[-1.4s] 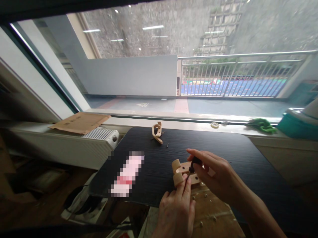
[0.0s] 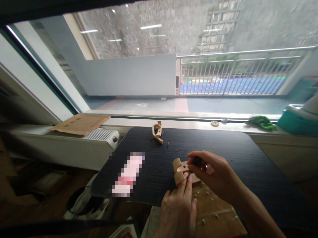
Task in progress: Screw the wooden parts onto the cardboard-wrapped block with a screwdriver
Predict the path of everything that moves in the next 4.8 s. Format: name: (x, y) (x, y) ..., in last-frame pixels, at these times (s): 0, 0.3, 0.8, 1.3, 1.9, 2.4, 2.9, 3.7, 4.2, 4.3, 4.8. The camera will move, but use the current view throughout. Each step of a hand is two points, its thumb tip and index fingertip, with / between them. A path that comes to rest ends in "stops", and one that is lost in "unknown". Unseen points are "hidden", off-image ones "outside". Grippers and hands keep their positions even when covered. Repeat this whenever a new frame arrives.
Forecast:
black-handled screwdriver: (196, 163) (196, 163) (197, 160) (194, 157) (189, 158) stops
right hand: (192, 166)/(187, 158) (193, 166)/(186, 152) (192, 161)/(185, 154) (191, 161)/(184, 149) (189, 162)/(182, 151) (188, 164)/(184, 157) (187, 163)/(183, 155) (186, 164)/(180, 155) (186, 165)/(177, 156) (185, 164)/(180, 158) (184, 164)/(179, 155)

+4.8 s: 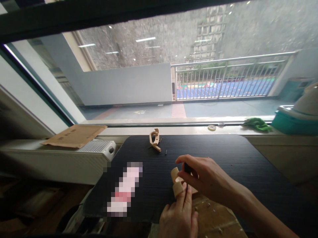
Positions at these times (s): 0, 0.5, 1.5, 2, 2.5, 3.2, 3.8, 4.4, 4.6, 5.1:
left hand: (189, 213)/(190, 190) (191, 214)/(191, 192) (190, 214)/(191, 191) (189, 212)/(190, 190) (189, 214)/(191, 199) (194, 227)/(190, 196) (193, 213)/(190, 187) stops
right hand: (182, 174)/(176, 165) (183, 176)/(174, 165) (184, 176)/(176, 170) (183, 174)/(180, 176) (181, 178)/(179, 173) (183, 173)/(183, 172) (185, 167)/(185, 166) (184, 170)/(177, 165) (182, 170)/(182, 161) (183, 174)/(178, 169)

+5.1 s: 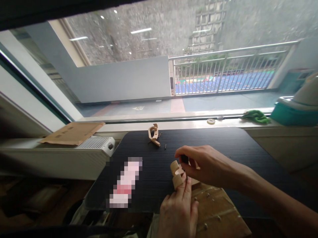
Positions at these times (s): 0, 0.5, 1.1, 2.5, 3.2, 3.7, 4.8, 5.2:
black-handled screwdriver: (184, 161) (185, 164) (186, 162) (187, 161) (189, 165) stops
right hand: (182, 166)/(177, 162) (184, 168)/(182, 169) (182, 165)/(181, 163) (183, 163)/(177, 163) (190, 169)/(191, 170) (193, 169)/(192, 173) (190, 168)/(197, 173) (189, 167)/(197, 168)

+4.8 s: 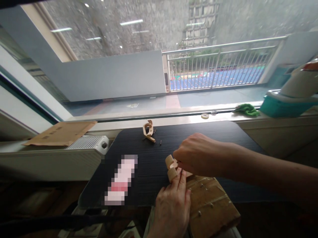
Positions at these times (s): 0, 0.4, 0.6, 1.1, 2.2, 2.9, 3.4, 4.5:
right hand: (184, 161)/(190, 166) (183, 160)/(190, 161) (188, 163)/(189, 163) (188, 162)/(190, 163) (182, 163)/(188, 162) (191, 164)/(189, 168) (188, 160)/(186, 163) (189, 164)/(189, 166)

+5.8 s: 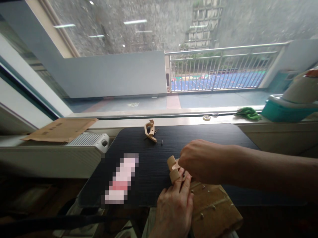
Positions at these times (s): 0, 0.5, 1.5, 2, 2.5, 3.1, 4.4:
black-handled screwdriver: hidden (185, 167) (183, 167) (182, 167) (184, 163) hidden (185, 159)
left hand: (187, 194)/(190, 180) (187, 194)/(187, 176) (186, 194)/(186, 178) (187, 194)/(186, 179) (187, 209)/(188, 181) (188, 198)/(187, 176) (187, 196)/(186, 173)
right hand: (193, 170)/(196, 175) (195, 169)/(198, 174) (192, 169)/(195, 173) (190, 169)/(192, 173) (191, 164)/(194, 167) (195, 169)/(194, 173) (184, 165)/(187, 163)

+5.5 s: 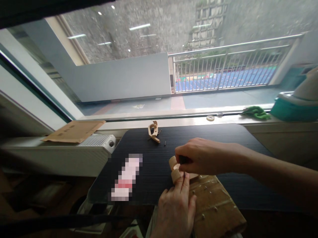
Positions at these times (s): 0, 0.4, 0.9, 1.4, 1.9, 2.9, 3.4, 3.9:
black-handled screwdriver: (184, 160) (215, 147) (222, 171) (219, 162) (217, 158) (217, 159) (212, 173) (204, 171)
left hand: (189, 196)/(187, 175) (188, 200)/(189, 176) (183, 178)/(188, 165) (186, 175)/(189, 177) (181, 174)/(186, 175) (183, 173)/(187, 168) (199, 209)/(188, 184) (196, 202)/(187, 176)
right hand: (182, 166)/(187, 168) (212, 150)/(210, 145) (222, 176)/(218, 170) (218, 167)/(213, 158) (215, 165)/(211, 157) (218, 165)/(213, 157) (216, 180)/(209, 177) (204, 174)/(199, 176)

